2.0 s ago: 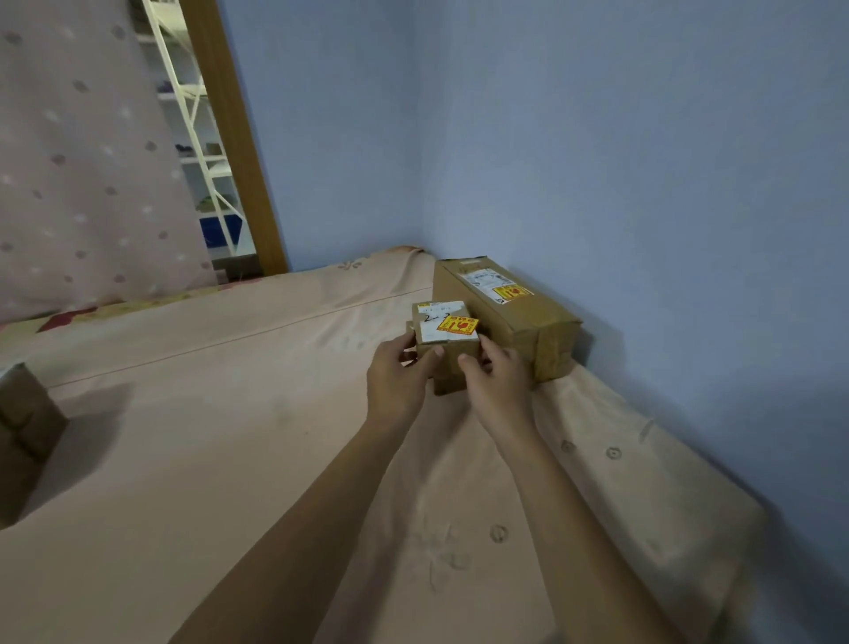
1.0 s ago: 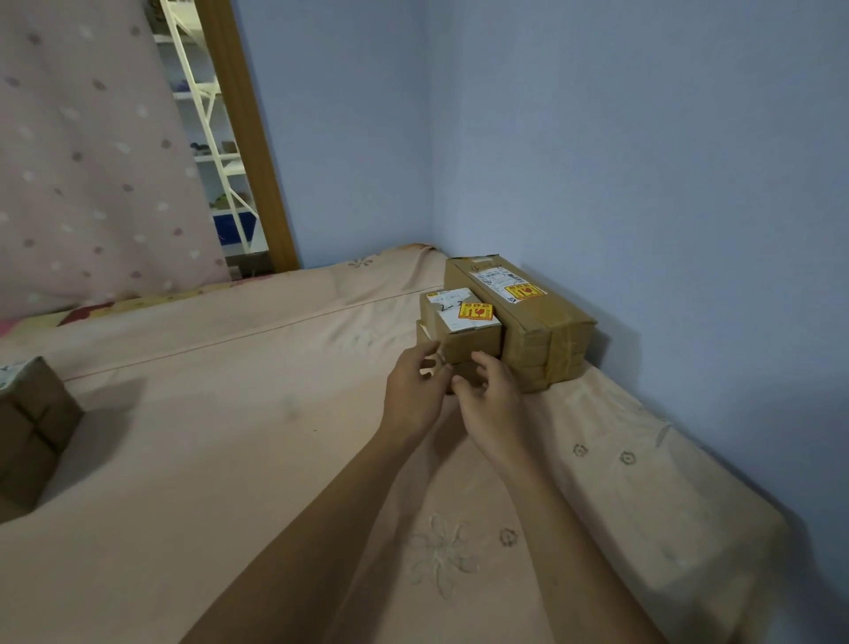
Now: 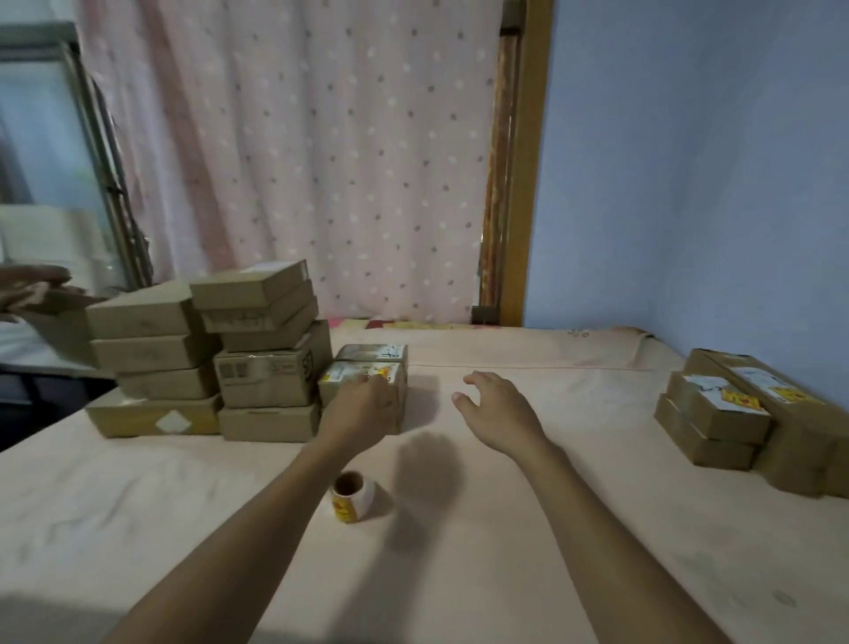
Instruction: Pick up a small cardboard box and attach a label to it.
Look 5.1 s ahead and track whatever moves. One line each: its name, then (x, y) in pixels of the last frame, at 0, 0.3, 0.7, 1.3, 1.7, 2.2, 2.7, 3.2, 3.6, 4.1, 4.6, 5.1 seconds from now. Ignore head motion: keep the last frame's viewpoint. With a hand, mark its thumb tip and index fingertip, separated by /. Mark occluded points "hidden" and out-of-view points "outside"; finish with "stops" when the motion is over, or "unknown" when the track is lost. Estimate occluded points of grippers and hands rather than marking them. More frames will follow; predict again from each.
small cardboard box: (361, 382) (361, 382) (359, 381) (362, 375) (411, 409) (451, 476) (439, 472) stops
roll of yellow stickers: (352, 497) (352, 497) (352, 497) (352, 497) (352, 497) (352, 497) (346, 493) (346, 496) (363, 482) (363, 475) (362, 471) (347, 465)
left hand: (390, 402)/(384, 397) (331, 407)/(322, 386) (341, 409)/(322, 368) (344, 379)/(329, 365) (407, 419)/(386, 376) (451, 479)/(441, 448) (317, 510)/(333, 487) (331, 504)/(328, 500) (348, 477)/(345, 485) (348, 495)/(350, 468) (352, 487)/(351, 467) (345, 494)/(339, 474)
right hand: (458, 390)/(465, 376) (392, 395)/(404, 383) (375, 399)/(385, 378) (390, 389)/(416, 371) (442, 432)/(451, 424) (479, 499)/(476, 502) (418, 509)/(409, 511) (356, 532)/(358, 504) (359, 505)/(372, 473) (368, 491)/(375, 458) (362, 485)/(382, 456) (369, 481)/(370, 467)

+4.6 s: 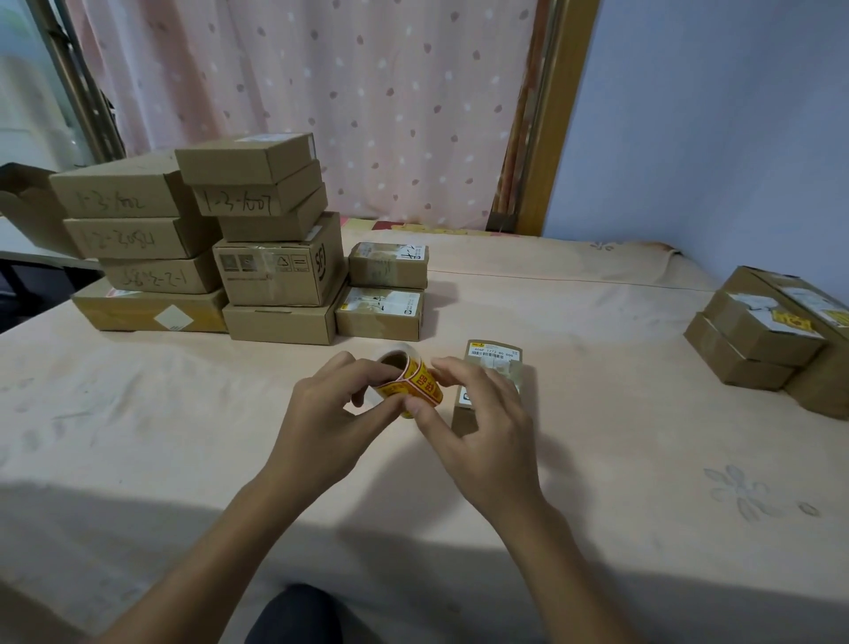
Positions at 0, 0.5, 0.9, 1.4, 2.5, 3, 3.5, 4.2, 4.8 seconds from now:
small cardboard box: (492, 376) (492, 376) (492, 376) (492, 376) (492, 376) (499, 390) (513, 394) (674, 390) (710, 352)
roll of yellow stickers: (407, 380) (391, 373) (387, 368) (377, 399) (374, 411) stops
yellow and red sticker: hidden hidden (450, 382) (487, 382) (486, 383) (487, 387) (498, 392) (658, 388) (702, 350)
left hand: (405, 396)/(401, 375) (395, 403)/(387, 382) (370, 406)/(372, 390) (375, 416)/(371, 404) (464, 402)/(462, 386) (487, 414)/(481, 394) (498, 409)/(476, 382) (654, 409)/(665, 402) (702, 364)/(713, 361)
right hand: (416, 395)/(435, 365) (424, 391)/(423, 376) (466, 386)/(463, 381) (508, 393)/(507, 377) (508, 373)/(496, 367) (512, 385)/(508, 377) (533, 401)/(534, 392) (710, 426)/(713, 404) (731, 393)/(738, 372)

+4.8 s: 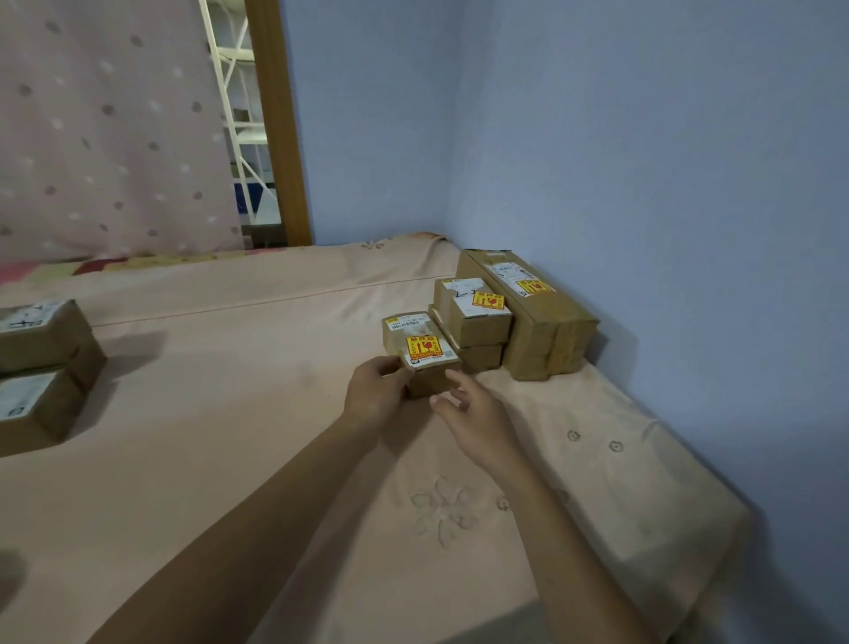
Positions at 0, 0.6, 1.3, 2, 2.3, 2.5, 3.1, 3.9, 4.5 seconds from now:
small cardboard box: (40, 336) (40, 336) (40, 336) (40, 336) (26, 339) (27, 340) (70, 381) (108, 548) (71, 565)
left hand: (411, 369)/(419, 363) (408, 370)/(406, 365) (158, 402)/(150, 368) outside outside outside outside (33, 595)/(49, 551) outside
right hand: (434, 395)/(446, 367) (435, 397)/(444, 369) (212, 402)/(247, 363) outside/(48, 330) outside/(45, 306) outside/(46, 312) (60, 400)/(106, 365) (94, 577)/(153, 583) (82, 562)/(136, 537)

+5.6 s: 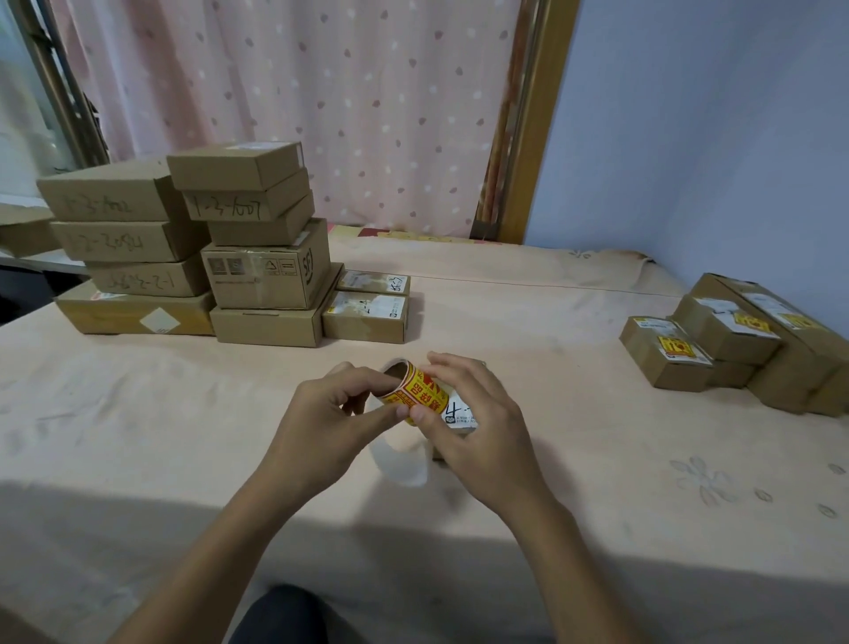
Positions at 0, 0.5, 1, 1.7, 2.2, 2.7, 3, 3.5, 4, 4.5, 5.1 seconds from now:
small cardboard box: (455, 418) (455, 418) (455, 418) (455, 418) (455, 418) (478, 405) (478, 403) (483, 402) (600, 386) (700, 334) (679, 331)
roll of yellow stickers: (411, 389) (397, 397) (392, 396) (361, 400) (359, 410) stops
yellow and red sticker: hidden hidden hidden (481, 387) (482, 406) (477, 402) (476, 404) (475, 401) (591, 385) (700, 329) (693, 323)
left hand: (405, 409)/(409, 385) (400, 406)/(393, 396) (407, 411)/(395, 399) (348, 413)/(350, 402) (355, 421)/(364, 405) (460, 426)/(465, 414) (474, 432)/(474, 409) (484, 421)/(437, 379) (595, 411)/(567, 374) (699, 363)/(686, 321) (688, 372)/(684, 321)
right hand: (419, 404)/(423, 365) (413, 398)/(418, 365) (421, 405)/(423, 392) (503, 395)/(496, 381) (493, 399)/(490, 390) (483, 405)/(477, 393) (492, 406)/(478, 388) (517, 441)/(518, 405) (618, 428)/(618, 393) (730, 366)/(743, 342) (707, 378)/(718, 360)

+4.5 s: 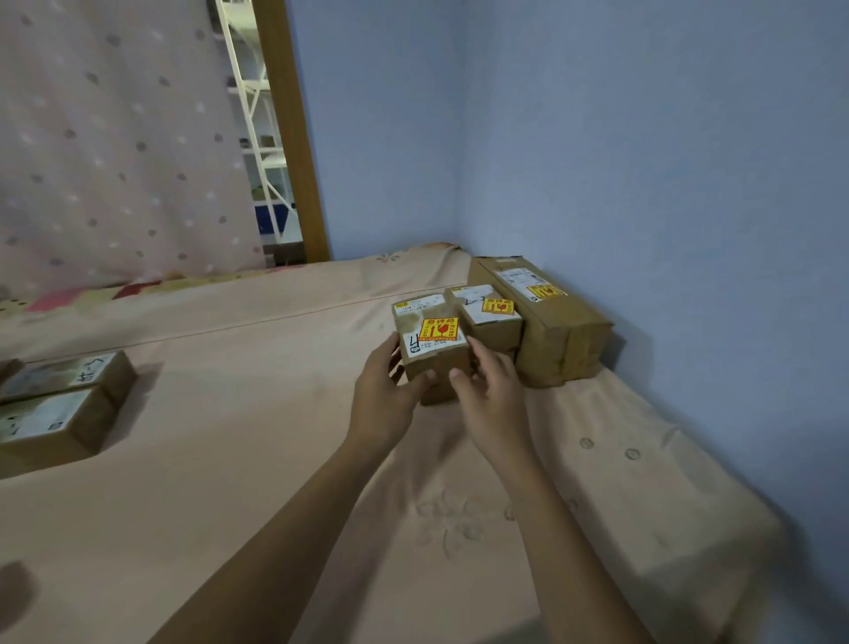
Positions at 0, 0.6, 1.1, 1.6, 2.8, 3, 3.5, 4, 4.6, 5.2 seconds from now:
small cardboard box: (50, 429) (50, 429) (50, 429) (50, 429) (37, 425) (22, 447) (102, 489) (73, 542) outside outside
yellow and red sticker: (439, 329) (445, 320) (447, 312) stops
left hand: (430, 374)/(411, 329) (443, 379)/(422, 326) (438, 379)/(411, 338) (335, 400)/(321, 375) (20, 467)/(15, 429) (4, 466)/(19, 445) (84, 510)/(92, 491) (40, 545)/(64, 520) outside outside
right hand: (457, 370)/(469, 337) (456, 381)/(470, 355) (448, 396)/(460, 367) (398, 409)/(405, 390) (27, 450)/(71, 404) (40, 450)/(93, 423) (130, 479)/(149, 457) (133, 531)/(157, 509) (38, 570)/(43, 548) outside

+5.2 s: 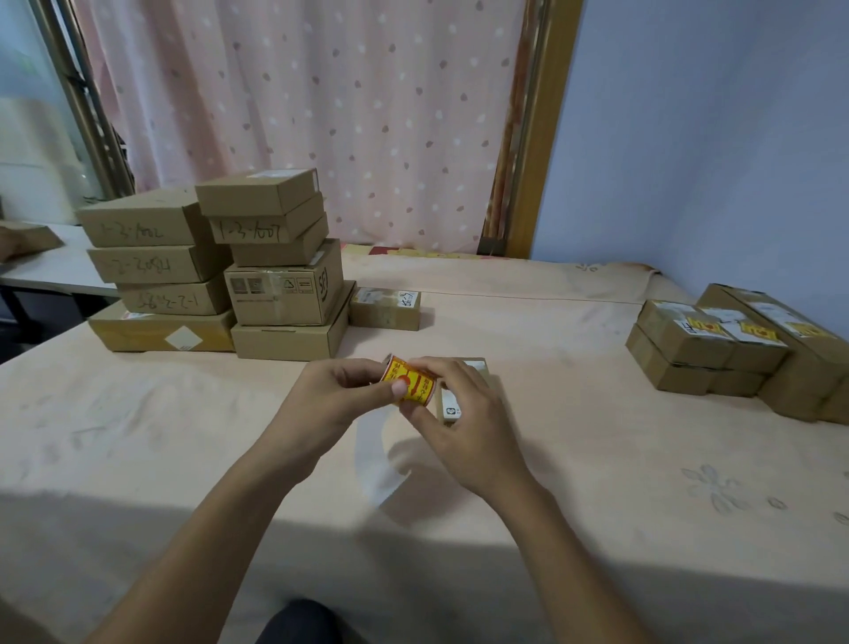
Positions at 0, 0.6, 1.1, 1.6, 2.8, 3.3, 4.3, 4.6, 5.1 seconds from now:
small cardboard box: (464, 388) (464, 388) (464, 388) (464, 388) (464, 388) (494, 383) (577, 392) (690, 385) (844, 333)
roll of yellow stickers: (407, 380) (406, 375) (384, 373) (378, 370) (353, 410) (353, 410) (353, 410) (353, 410) hidden
yellow and red sticker: hidden hidden hidden (419, 368) (476, 400) (485, 395) (529, 393) (616, 385) (785, 335)
left hand: (401, 387)/(410, 383) (410, 388)/(407, 371) (390, 382)/(385, 373) (378, 388)/(368, 378) (417, 400)/(428, 400) (477, 430)/(480, 412) (504, 408)/(487, 390) (579, 408)/(576, 387) (729, 359)/(724, 336)
right hand: (407, 397)/(412, 364) (398, 388)/(406, 356) (383, 382)/(391, 357) (432, 366)/(430, 361) (501, 402)/(492, 388) (502, 396)/(494, 387) (532, 412)/(527, 395) (619, 408)/(622, 389) (793, 357)/(806, 354)

